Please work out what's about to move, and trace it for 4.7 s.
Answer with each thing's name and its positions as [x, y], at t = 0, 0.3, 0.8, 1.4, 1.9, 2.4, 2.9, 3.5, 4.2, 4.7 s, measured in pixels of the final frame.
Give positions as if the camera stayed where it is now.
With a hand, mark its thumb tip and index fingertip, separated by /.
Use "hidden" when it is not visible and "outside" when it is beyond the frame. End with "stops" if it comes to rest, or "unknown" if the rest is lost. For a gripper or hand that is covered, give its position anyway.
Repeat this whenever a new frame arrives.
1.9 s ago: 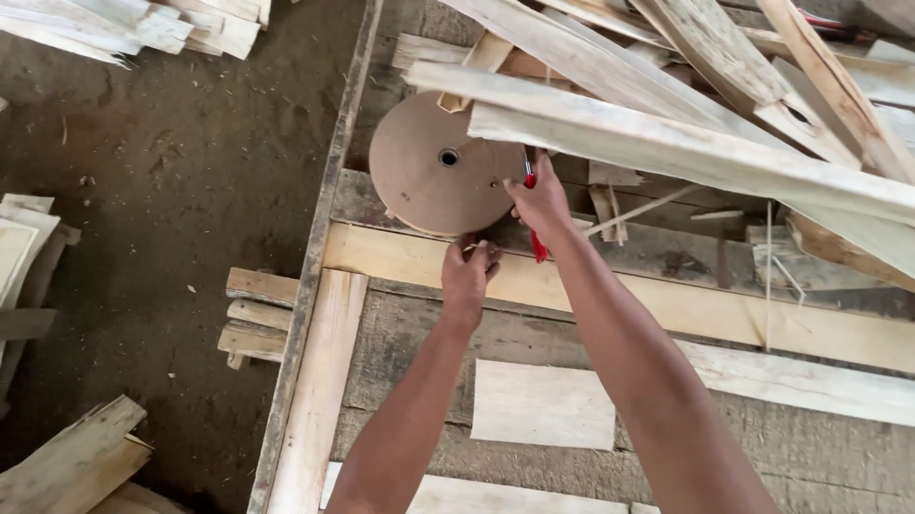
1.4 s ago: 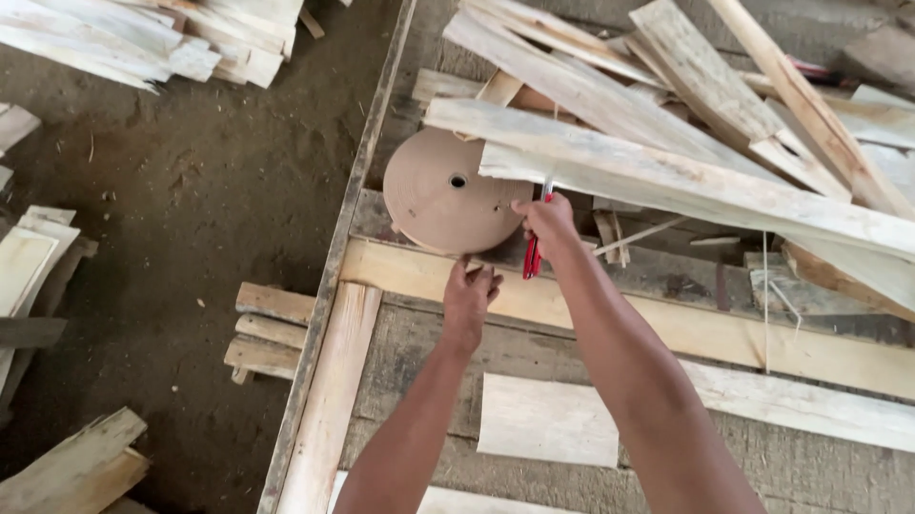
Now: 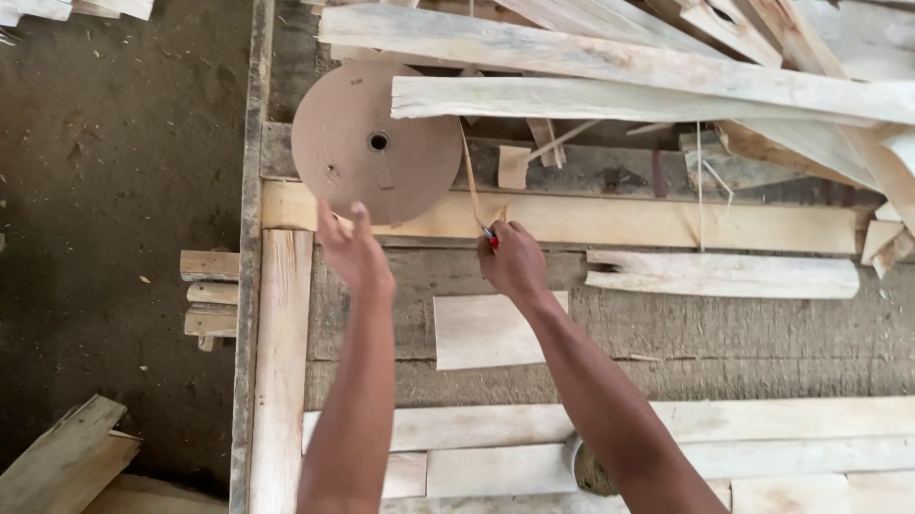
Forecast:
large roll of brown paper tape: [377, 143] [418, 237] stops
red utility knife: [492, 241] [514, 308] [614, 419] [675, 464] [778, 486] [703, 403] [697, 378] [720, 271] [652, 241] [556, 280]
long pale veneer strip: [600, 99] [600, 99] [600, 99] [600, 99] [600, 99] [600, 99] [600, 99] [633, 188] [687, 130] [687, 130]
strip of perforated brown paper tape: [473, 186] [479, 217] [538, 296] [579, 364] [600, 364] [637, 366] [666, 371] [678, 380] [678, 380] [605, 356]
left hand: [358, 200]/[317, 199] [476, 278]/[454, 266] [586, 345]/[575, 342] [633, 414]/[630, 417] [655, 425]/[653, 430] [730, 462]/[717, 463] [712, 422]/[693, 407] [596, 285]/[577, 280] [553, 231]/[540, 229] [532, 248]/[535, 246]
right hand: [481, 244]/[491, 244] [503, 306]/[514, 310] [609, 414]/[616, 412] [667, 479]/[667, 467] [752, 492]/[753, 475] [689, 411]/[692, 400] [691, 380]/[690, 373] [722, 238]/[709, 220] [625, 252]/[624, 234] [541, 289]/[554, 277]

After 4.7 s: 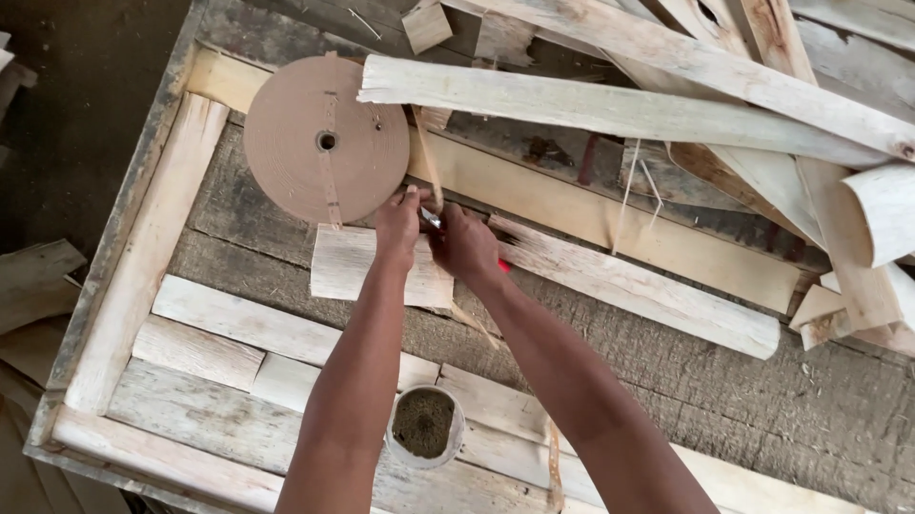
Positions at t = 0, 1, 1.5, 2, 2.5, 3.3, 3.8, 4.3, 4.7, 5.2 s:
red utility knife: [446, 231] [725, 371] [853, 320] [770, 292] [491, 354] [468, 325] [479, 317] [709, 234] [671, 247] [459, 309]
medium veneer strip with a dark-stained end: [635, 287] [623, 288] [700, 207] [830, 157] stops
short rectangular veneer piece: [365, 266] [365, 266] [365, 266] [365, 266] [392, 270] [374, 274] [377, 266] [623, 141] [726, 115] [726, 115]
strip of perforated brown paper tape: [479, 328] [530, 386] [530, 386] [530, 386] [530, 386] [530, 386] [530, 386] [530, 386] [530, 386] [438, 282]
left hand: [421, 183]/[433, 188] [530, 252]/[498, 233] [553, 156]/[525, 138] [546, 153]/[531, 139] [356, 258]/[328, 248] [315, 286]/[305, 275] [310, 296]/[300, 278] [569, 147]/[556, 119] [523, 133]/[529, 123] [415, 275]/[418, 268]
right hand: [428, 234]/[444, 227] [741, 329]/[780, 347] [882, 281]/[904, 286] [786, 253]/[793, 251] [453, 344]/[450, 330] [455, 328]/[463, 296] [454, 314]/[462, 284] [708, 194]/[718, 178] [655, 220]/[669, 230] [441, 314]/[453, 308]

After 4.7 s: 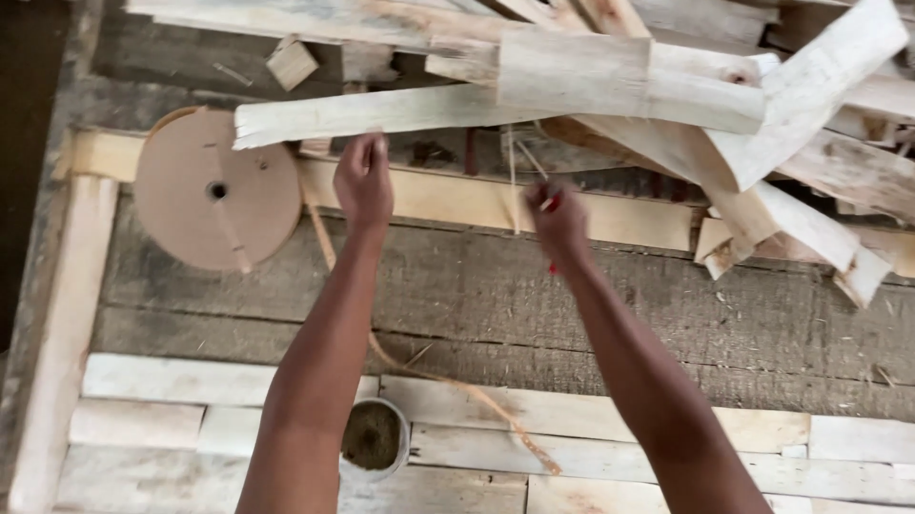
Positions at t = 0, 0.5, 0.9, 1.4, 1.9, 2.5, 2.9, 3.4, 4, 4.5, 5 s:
large roll of brown paper tape: [217, 190] [217, 190] [217, 190] [217, 190] [217, 190] [217, 190] [217, 190] [217, 190] [217, 190] [383, 229] [377, 220]
red utility knife: [550, 214] [378, 319] [437, 341] [504, 435] [554, 411] [509, 331] [525, 323] [533, 321] [565, 353] [487, 339] [443, 314]
strip of perforated brown paper tape: [436, 378] [328, 311] [400, 341] [488, 440] [522, 454] [549, 513] outside [570, 505] outside [530, 479] [487, 464]
left hand: [376, 141]/[382, 130] [320, 296]/[328, 289] [347, 310]/[354, 301] [459, 352]/[455, 325] [500, 388]/[503, 386] [540, 455]/[540, 446] [510, 325]/[521, 320] [518, 309]/[509, 315] [510, 355]/[519, 353] [370, 301]/[330, 305] [335, 273]/[320, 283]
right hand: [529, 193]/[546, 199] [361, 328]/[372, 319] [426, 342]/[430, 336] [502, 447]/[508, 439] [544, 431]/[551, 423] [501, 338]/[507, 331] [516, 323]/[521, 324] [522, 319]/[524, 321] [554, 332]/[550, 333] [464, 304]/[464, 304] [428, 278]/[433, 278]

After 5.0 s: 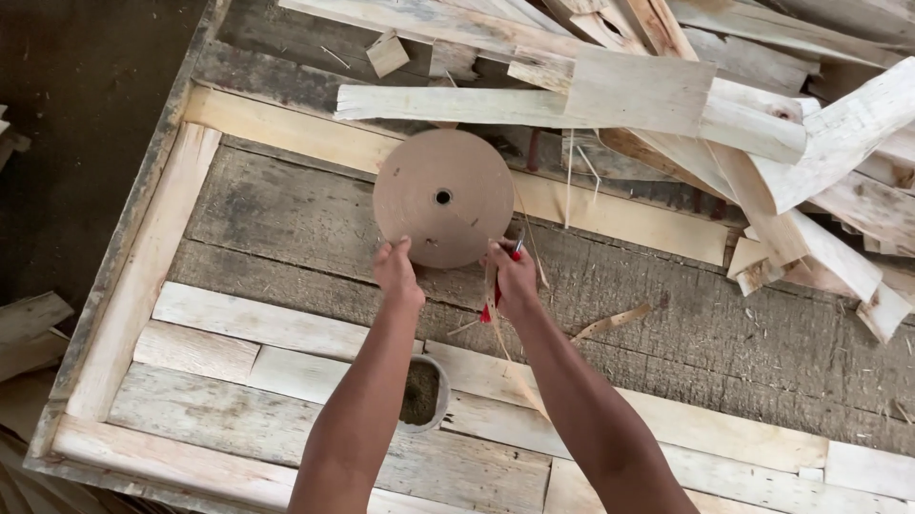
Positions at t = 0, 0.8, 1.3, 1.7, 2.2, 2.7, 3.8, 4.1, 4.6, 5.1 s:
large roll of brown paper tape: [443, 197] [383, 113] [372, 105] stops
red utility knife: [499, 283] [417, 204] [403, 226] [450, 327] [483, 450] [564, 446] outside [438, 503] [420, 492] [421, 489]
strip of perforated brown paper tape: [540, 407] [450, 333] [423, 324] [513, 354] [526, 418] [546, 470] outside [534, 501] [527, 486] [525, 488]
left hand: [406, 234]/[385, 246] [310, 135]/[312, 143] [337, 163]/[345, 162] [418, 298]/[421, 299] [451, 370]/[446, 375] [332, 372]/[335, 382] [355, 418]/[396, 384] [352, 394]/[348, 358] [383, 468]/[399, 416] [394, 463]/[412, 423]
right hand: [491, 247]/[494, 249] [414, 162]/[422, 165] [388, 187]/[397, 188] [422, 287]/[425, 282] [439, 421]/[452, 418] [542, 441]/[549, 438] [413, 512]/outside [417, 459]/[421, 463] [404, 461]/[402, 471] [406, 454]/[404, 464]

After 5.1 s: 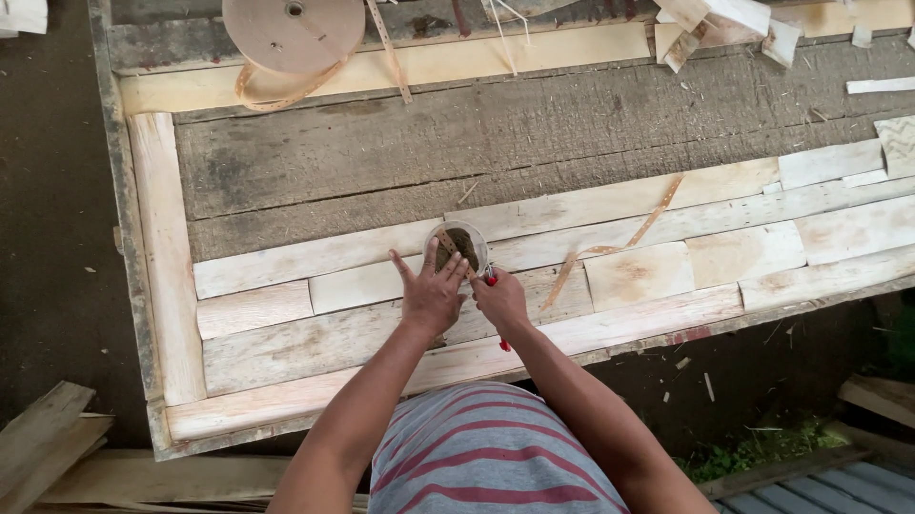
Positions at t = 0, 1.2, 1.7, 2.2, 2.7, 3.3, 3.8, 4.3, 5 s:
red utility knife: [496, 300] [567, 325] [567, 325] [564, 328] [561, 327] [557, 323] [471, 326] [297, 350] [203, 324]
strip of perforated brown paper tape: [573, 257] [582, 270] [582, 273] [584, 279] [579, 277] [579, 284] [533, 317] [257, 376] [243, 334]
left hand: [465, 297]/[465, 262] [477, 283]/[468, 251] [452, 283]/[452, 274] [456, 299]/[454, 301] [450, 308]/[449, 311] [445, 315]/[445, 318] [363, 358]/[367, 360] [192, 434]/[178, 431] [205, 412]/[165, 408]
right hand: [472, 280]/[475, 290] [542, 309]/[540, 315] [537, 314]/[538, 319] [531, 320]/[532, 325] [528, 320]/[530, 324] [525, 320]/[522, 318] [440, 336]/[446, 335] [266, 370]/[277, 365] [202, 345]/[214, 339]

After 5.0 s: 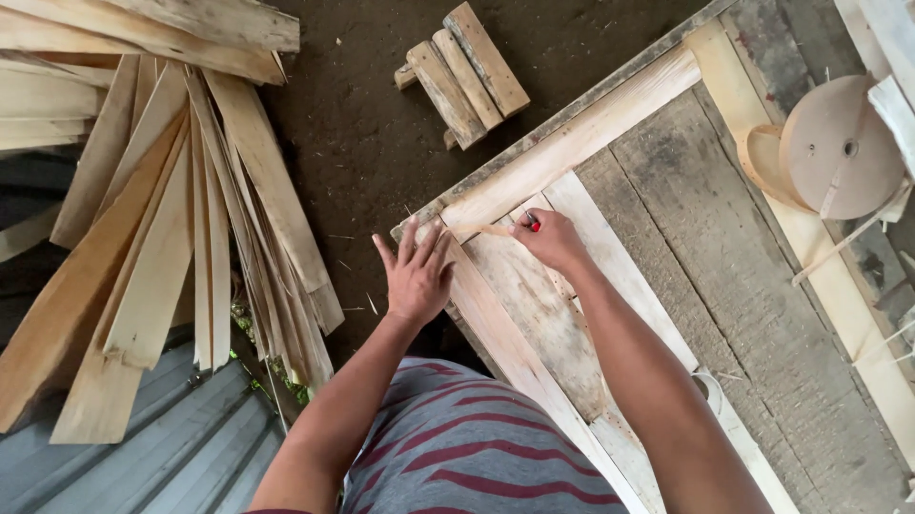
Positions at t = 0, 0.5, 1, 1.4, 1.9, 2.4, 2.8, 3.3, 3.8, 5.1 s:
red utility knife: [533, 224] [529, 228] [531, 228] [532, 227] [528, 229] [522, 239] [517, 218] [519, 218] [520, 218] [526, 213]
strip of perforated brown paper tape: [550, 271] [555, 282] [554, 282] [561, 287] [555, 288] [538, 293] [537, 292] [492, 230] [493, 228] [525, 279]
left hand: [454, 263]/[451, 233] [465, 278]/[449, 232] [458, 273]/[442, 230] [479, 278]/[467, 227] [465, 269]/[462, 225] [456, 268]/[427, 217] [444, 268]/[411, 223] [472, 282]/[454, 228] [480, 283]/[454, 225] [493, 294]/[470, 228]
right hand: [515, 233]/[519, 235] [513, 234]/[519, 236] [512, 232]/[519, 235] [512, 232]/[515, 234] [504, 235]/[505, 236] [485, 231]/[487, 232] [498, 228]/[505, 233] [506, 224]/[513, 230] [510, 223]/[518, 229] [511, 225]/[522, 224]

